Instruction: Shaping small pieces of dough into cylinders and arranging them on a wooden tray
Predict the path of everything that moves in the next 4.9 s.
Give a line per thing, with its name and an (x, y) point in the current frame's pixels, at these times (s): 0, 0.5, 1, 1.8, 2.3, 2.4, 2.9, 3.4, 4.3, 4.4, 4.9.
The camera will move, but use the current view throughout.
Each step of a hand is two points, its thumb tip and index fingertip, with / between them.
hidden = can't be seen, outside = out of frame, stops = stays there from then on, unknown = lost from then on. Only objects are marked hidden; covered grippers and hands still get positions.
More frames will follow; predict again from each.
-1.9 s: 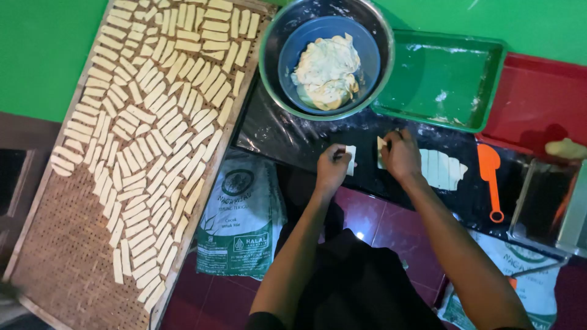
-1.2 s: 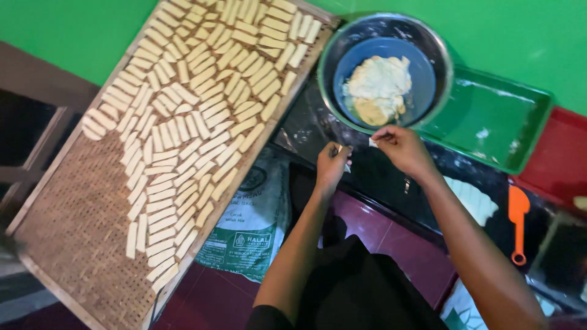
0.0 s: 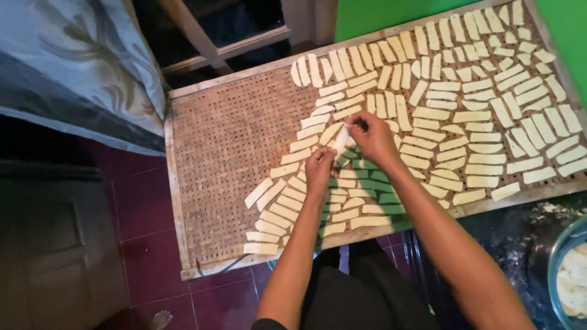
pale dough strip: (341, 139) (314, 93) (279, 78) (270, 78) (275, 70) stops
left hand: (334, 151)/(333, 152) (315, 105)/(316, 107) (280, 86)/(281, 91) (267, 78)/(271, 83) (270, 76)/(269, 70) (272, 79)/(267, 73) (269, 80)/(266, 75) (265, 77)/(260, 74) (351, 110)/(352, 108) (372, 127)/(375, 125) (473, 219)/(469, 215)
right hand: (351, 131)/(348, 126) (316, 73)/(313, 71) (279, 50)/(275, 51) (270, 54)/(269, 55) (275, 74)/(272, 75) (273, 70)/(271, 70) (264, 52)/(262, 53) (260, 56)/(262, 53) (360, 93)/(355, 89) (382, 109)/(375, 105) (487, 227)/(485, 221)

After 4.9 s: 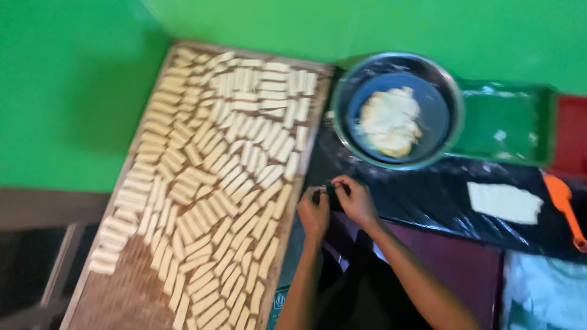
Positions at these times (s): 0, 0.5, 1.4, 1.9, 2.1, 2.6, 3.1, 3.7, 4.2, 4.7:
pale dough strip: (473, 196) (473, 196) (472, 209) (441, 208) (431, 205) (408, 193) (327, 204) hidden hidden hidden
pale dough strip: hidden hidden hidden (476, 202) (470, 201) (446, 196) (331, 193) (206, 241) (156, 250) (126, 240)
left hand: (325, 192)/(323, 191) (385, 208)/(387, 204) (465, 219)/(465, 199) (435, 201)/(432, 196) (427, 198)/(423, 194) (409, 187)/(404, 186) (320, 187)/(323, 188) (232, 232)/(233, 232) (183, 251)/(184, 248) (136, 247)/(138, 249)
right hand: (338, 188)/(333, 185) (478, 199)/(474, 182) (475, 210)/(475, 206) (462, 199)/(462, 190) (458, 196)/(461, 193) (439, 194)/(438, 190) (329, 185)/(329, 180) (210, 224)/(209, 219) (173, 229)/(172, 227) (151, 225)/(151, 224)

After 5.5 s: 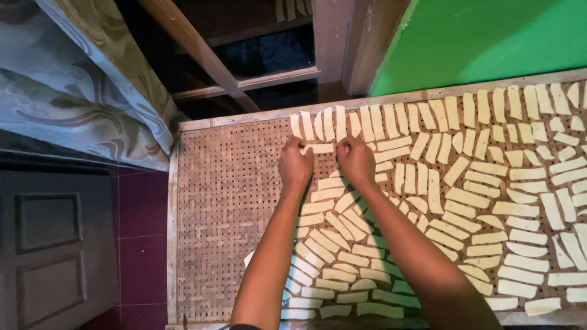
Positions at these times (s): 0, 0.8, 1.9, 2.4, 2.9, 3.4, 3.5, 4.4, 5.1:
left hand: (309, 151)/(305, 148) (336, 162)/(336, 140) (305, 157)/(308, 151) (306, 159)/(301, 161) (306, 159)/(303, 161) (390, 187)/(388, 188) (415, 202)/(415, 202) outside outside
right hand: (341, 147)/(338, 150) (330, 152)/(333, 152) (336, 157)/(335, 157) (336, 156)/(336, 154) (354, 155)/(351, 150) (428, 192)/(425, 182) (454, 209)/(451, 198) outside outside

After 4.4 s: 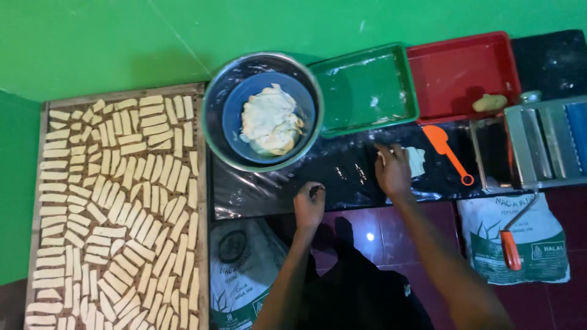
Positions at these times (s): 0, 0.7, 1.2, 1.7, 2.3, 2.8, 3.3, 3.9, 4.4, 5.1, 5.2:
pale dough strip: (382, 159) (377, 171) (356, 182) (346, 181) (293, 193) (223, 243) (161, 296) hidden hidden outside outside
pale dough strip: hidden hidden (394, 169) (397, 172) (287, 174) (197, 227) (140, 282) outside outside outside outside
left hand: (321, 190)/(324, 188) (364, 186)/(358, 165) (356, 177)/(356, 174) (344, 174)/(347, 169) (284, 184)/(280, 171) (202, 234)/(202, 230) (143, 301)/(142, 297) outside outside outside outside
right hand: (379, 160)/(374, 147) (379, 168)/(376, 165) (397, 161)/(390, 154) (386, 159)/(391, 158) (290, 164)/(289, 160) (190, 219)/(190, 211) (144, 265)/(142, 261) (75, 323)/(76, 320) (78, 327)/(78, 324) outside outside

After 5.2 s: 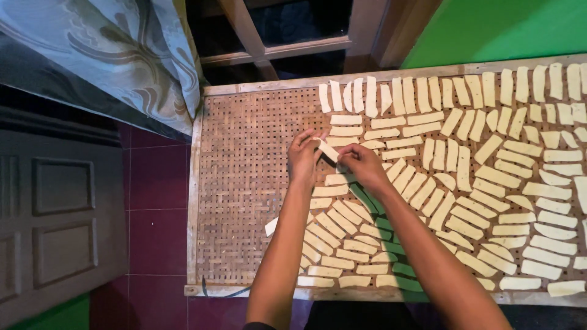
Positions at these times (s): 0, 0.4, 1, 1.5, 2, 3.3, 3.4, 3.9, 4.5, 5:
left hand: (317, 143)/(312, 130) (320, 153)/(322, 143) (314, 159)/(313, 157) (316, 157)/(317, 153) (392, 200)/(392, 200) outside outside outside outside outside
right hand: (340, 161)/(336, 154) (346, 156)/(347, 153) (344, 155)/(348, 152) (371, 152)/(368, 150) (443, 208)/(438, 201) outside outside outside outside outside

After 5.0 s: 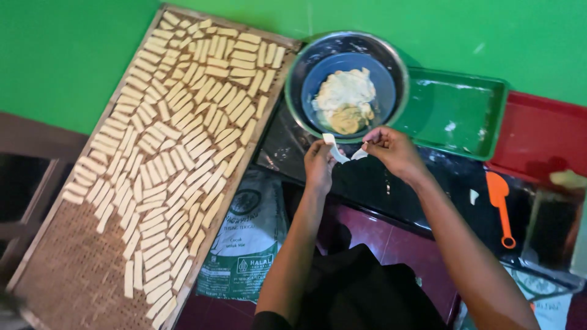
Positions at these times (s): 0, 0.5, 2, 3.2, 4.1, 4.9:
pale dough strip: (335, 148) (291, 179) hidden (85, 212) (45, 202) (41, 205)
pale dough strip: (360, 153) (285, 151) (84, 213) hidden (81, 232) (81, 232)
left hand: (330, 142)/(330, 142) (286, 163)/(289, 159) (78, 225)/(86, 226) (88, 215)/(81, 212) (52, 208)/(44, 208) (61, 213)/(55, 213)
right hand: (362, 149)/(364, 140) (288, 149)/(284, 140) (107, 198)/(107, 195) (76, 212)/(74, 208) (38, 197)/(37, 195) (31, 192)/(24, 189)

